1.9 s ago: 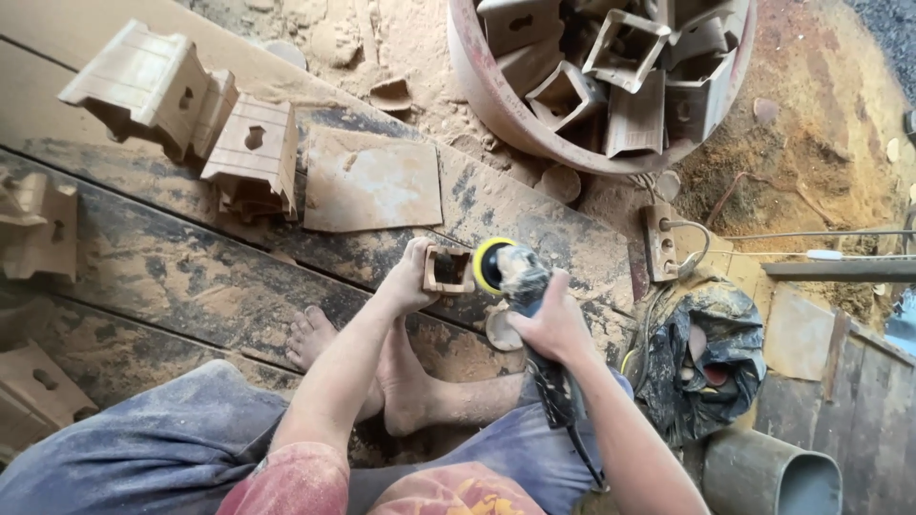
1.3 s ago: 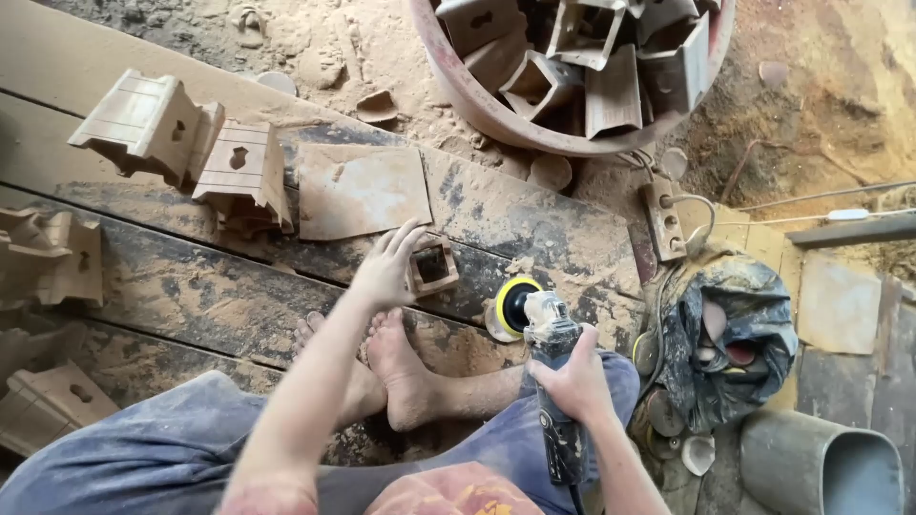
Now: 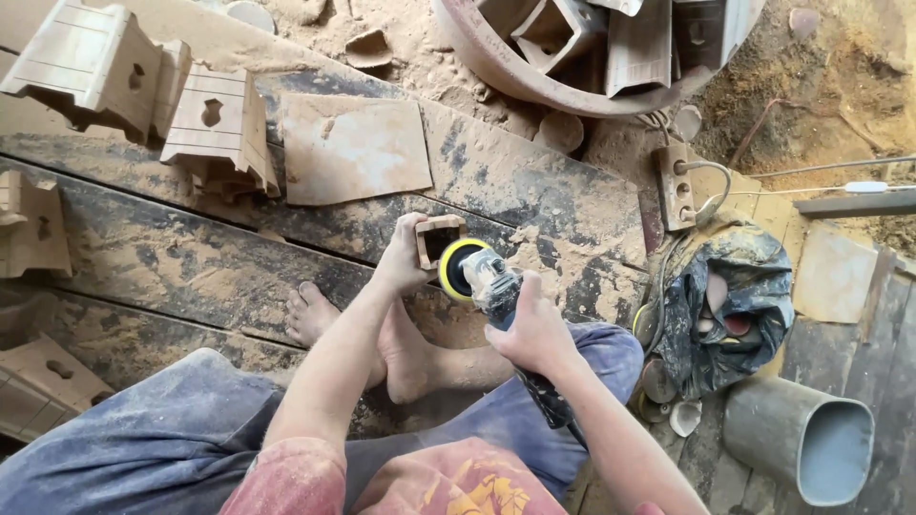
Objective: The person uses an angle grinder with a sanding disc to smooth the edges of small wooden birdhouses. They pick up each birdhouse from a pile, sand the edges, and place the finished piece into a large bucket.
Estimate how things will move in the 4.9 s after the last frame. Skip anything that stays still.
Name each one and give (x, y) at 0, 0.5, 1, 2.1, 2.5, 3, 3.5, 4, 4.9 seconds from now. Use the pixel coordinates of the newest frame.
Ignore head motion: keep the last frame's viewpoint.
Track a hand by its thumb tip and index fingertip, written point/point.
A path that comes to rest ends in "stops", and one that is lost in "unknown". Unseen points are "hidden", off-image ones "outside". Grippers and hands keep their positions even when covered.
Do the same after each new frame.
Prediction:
angle grinder with yellow sanding disc: (508, 315) (511, 324) (518, 311) (504, 282) (510, 290) (514, 283) (538, 304) (514, 320) (561, 354)
small wooden birdhouse: (439, 242) (441, 241) (441, 236) (440, 242) (441, 243) (443, 240) (446, 242) (440, 240) (337, 131)
left hand: (442, 271)/(424, 220) (444, 272)/(424, 220) (444, 272)/(424, 219) (447, 273)/(424, 222) (444, 273)/(424, 222) (445, 273)/(425, 221) (442, 273)/(423, 221) (443, 274)/(422, 219) (391, 181)/(380, 146)
right hand: (480, 328)/(520, 284) (484, 336)/(520, 291) (487, 333)/(525, 292) (475, 297)/(513, 251) (484, 294)/(524, 251) (485, 294)/(525, 251) (496, 312)/(540, 274) (489, 329)/(527, 287) (540, 348)/(577, 319)

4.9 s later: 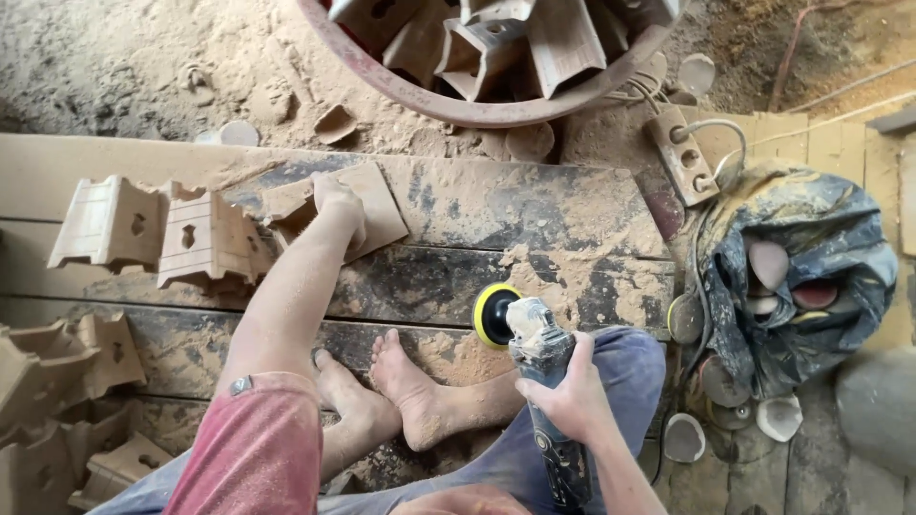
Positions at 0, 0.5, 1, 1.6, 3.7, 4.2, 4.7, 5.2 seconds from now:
angle grinder with yellow sanding disc: (548, 383) (547, 378) (542, 384) (541, 388) (468, 353) (501, 363) (555, 395) (563, 391)
small wooden birdhouse: (298, 215) (307, 205) (335, 225) (334, 226) (166, 305) stops
small wooden birdhouse: (40, 378) (40, 378) (40, 378) (40, 378) (15, 385) (175, 381) (410, 319) (423, 346)
left hand: (354, 245)/(343, 214) (377, 231)/(364, 211) (342, 253)/(308, 188) (336, 259)/(306, 191) (66, 378)/(35, 320) (238, 390)/(228, 323) (387, 361)/(405, 320) (440, 339)/(409, 302)
right hand: (520, 382)/(564, 340) (519, 380)/(561, 337) (514, 389)/(554, 349) (511, 394)/(553, 351) (455, 390)/(491, 344) (480, 387)/(522, 337) (535, 388)/(579, 356) (545, 386)/(588, 352)

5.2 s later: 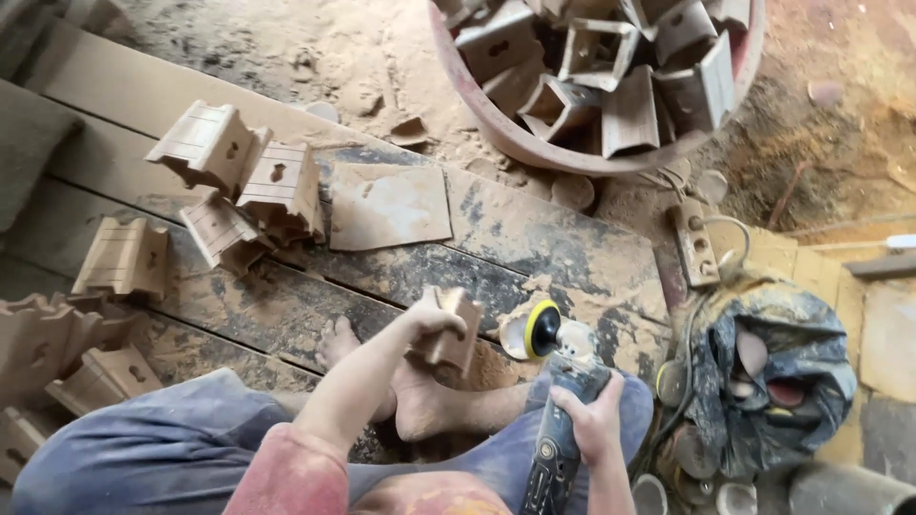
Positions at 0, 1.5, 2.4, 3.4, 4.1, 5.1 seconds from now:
angle grinder with yellow sanding disc: (568, 401) (502, 349) (507, 349) (514, 346) (494, 316) (500, 303)
small wooden birdhouse: (448, 332) (450, 283) stops
left hand: (464, 331)/(439, 296) (452, 312)/(437, 262) stops
right hand: (555, 389)/(596, 373) (480, 361)/(517, 318) (478, 356)/(515, 320) (485, 351)/(525, 314) (465, 321)/(505, 288) (475, 311)/(513, 273)

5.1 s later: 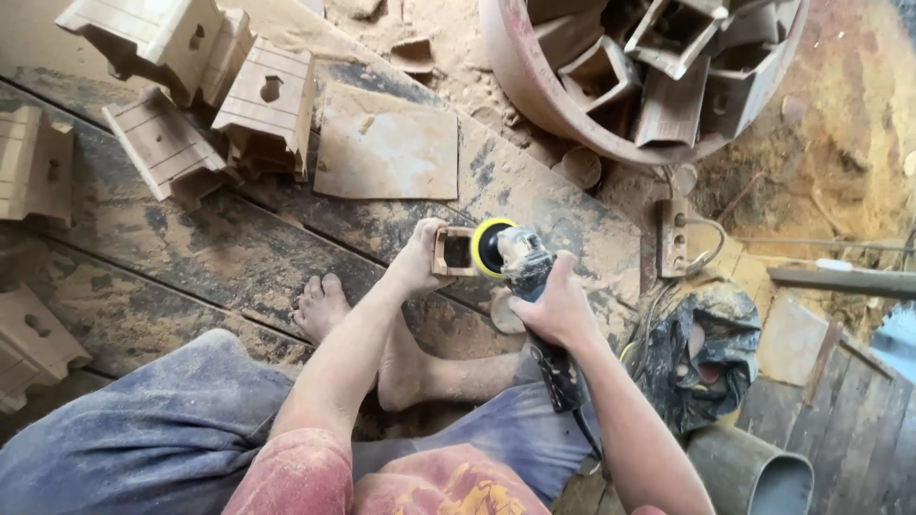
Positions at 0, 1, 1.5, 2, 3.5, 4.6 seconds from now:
angle grinder with yellow sanding disc: (535, 298) (563, 296) (587, 386) (580, 389) (559, 334) (555, 337)
left hand: (453, 281)/(444, 228) (462, 275)/(453, 221) (460, 291)/(449, 236) (468, 279)/(479, 230) (452, 271)/(457, 223) (452, 272)/(455, 225)
right hand: (510, 303)/(550, 266) (536, 307)/(584, 273) (588, 376)/(584, 360) (566, 378)/(600, 357) (531, 337)/(571, 300) (526, 342)/(564, 301)

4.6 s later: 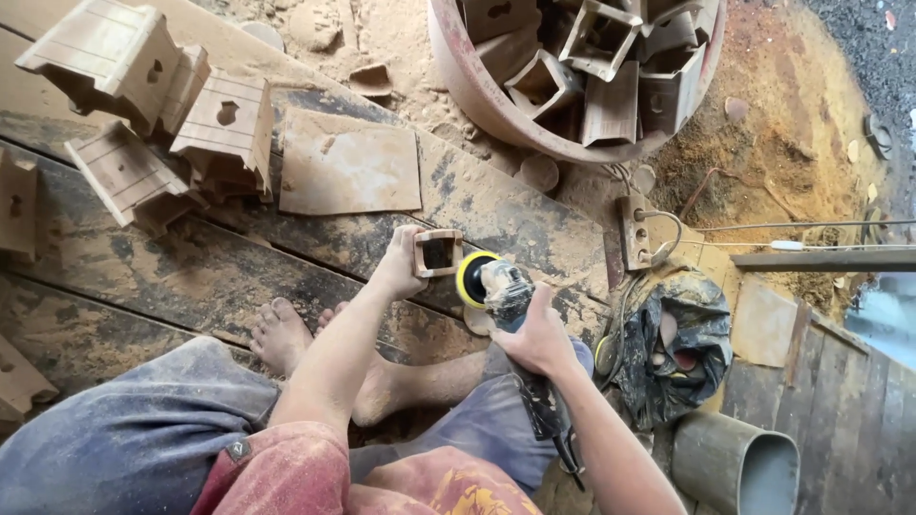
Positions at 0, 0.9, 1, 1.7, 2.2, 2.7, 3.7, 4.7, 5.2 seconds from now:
angle grinder with yellow sanding disc: (521, 329) (502, 291) (505, 292) (518, 292) (516, 288) (517, 290) (511, 287) (518, 281) (545, 373)
small wooden birdhouse: (438, 253) (436, 253) (437, 254) (439, 254) (438, 252) (436, 256) (436, 254) (439, 254) (422, 268)
right hand: (494, 335)/(528, 294) (476, 302)/(510, 259) (479, 302)/(514, 260) (489, 299)/(528, 263) (493, 293)/(528, 257) (490, 297)/(527, 262) (487, 296)/(522, 266) (491, 290)/(527, 254) (522, 375)/(569, 349)

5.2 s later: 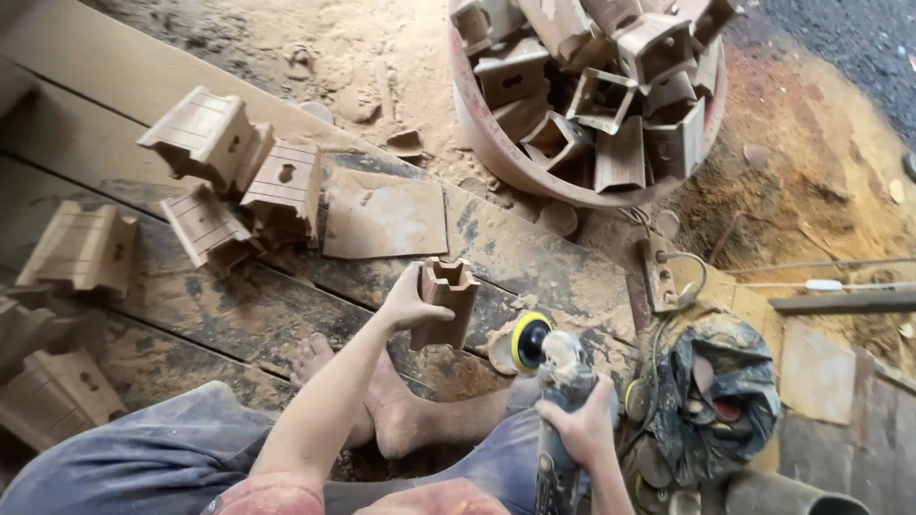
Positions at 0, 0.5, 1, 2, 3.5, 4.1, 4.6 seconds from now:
angle grinder with yellow sanding disc: (564, 403) (551, 417) (511, 339) (569, 396) (512, 365) (515, 375) (568, 416)
small wooden birdhouse: (445, 302) (424, 311) (446, 302) (457, 323) (430, 294) (432, 291) (392, 291)
left hand: (450, 314)/(435, 269) (429, 343)/(415, 281) (431, 327)/(437, 280) (456, 347)/(444, 319) (425, 323)/(412, 269) (427, 321)/(415, 269) (384, 289)/(404, 288)
right hand: (540, 405)/(587, 380) (525, 414)/(567, 383) (486, 345)/(520, 307) (548, 386)/(597, 368) (485, 371)/(522, 323) (488, 375)/(525, 338) (566, 406)/(552, 390)

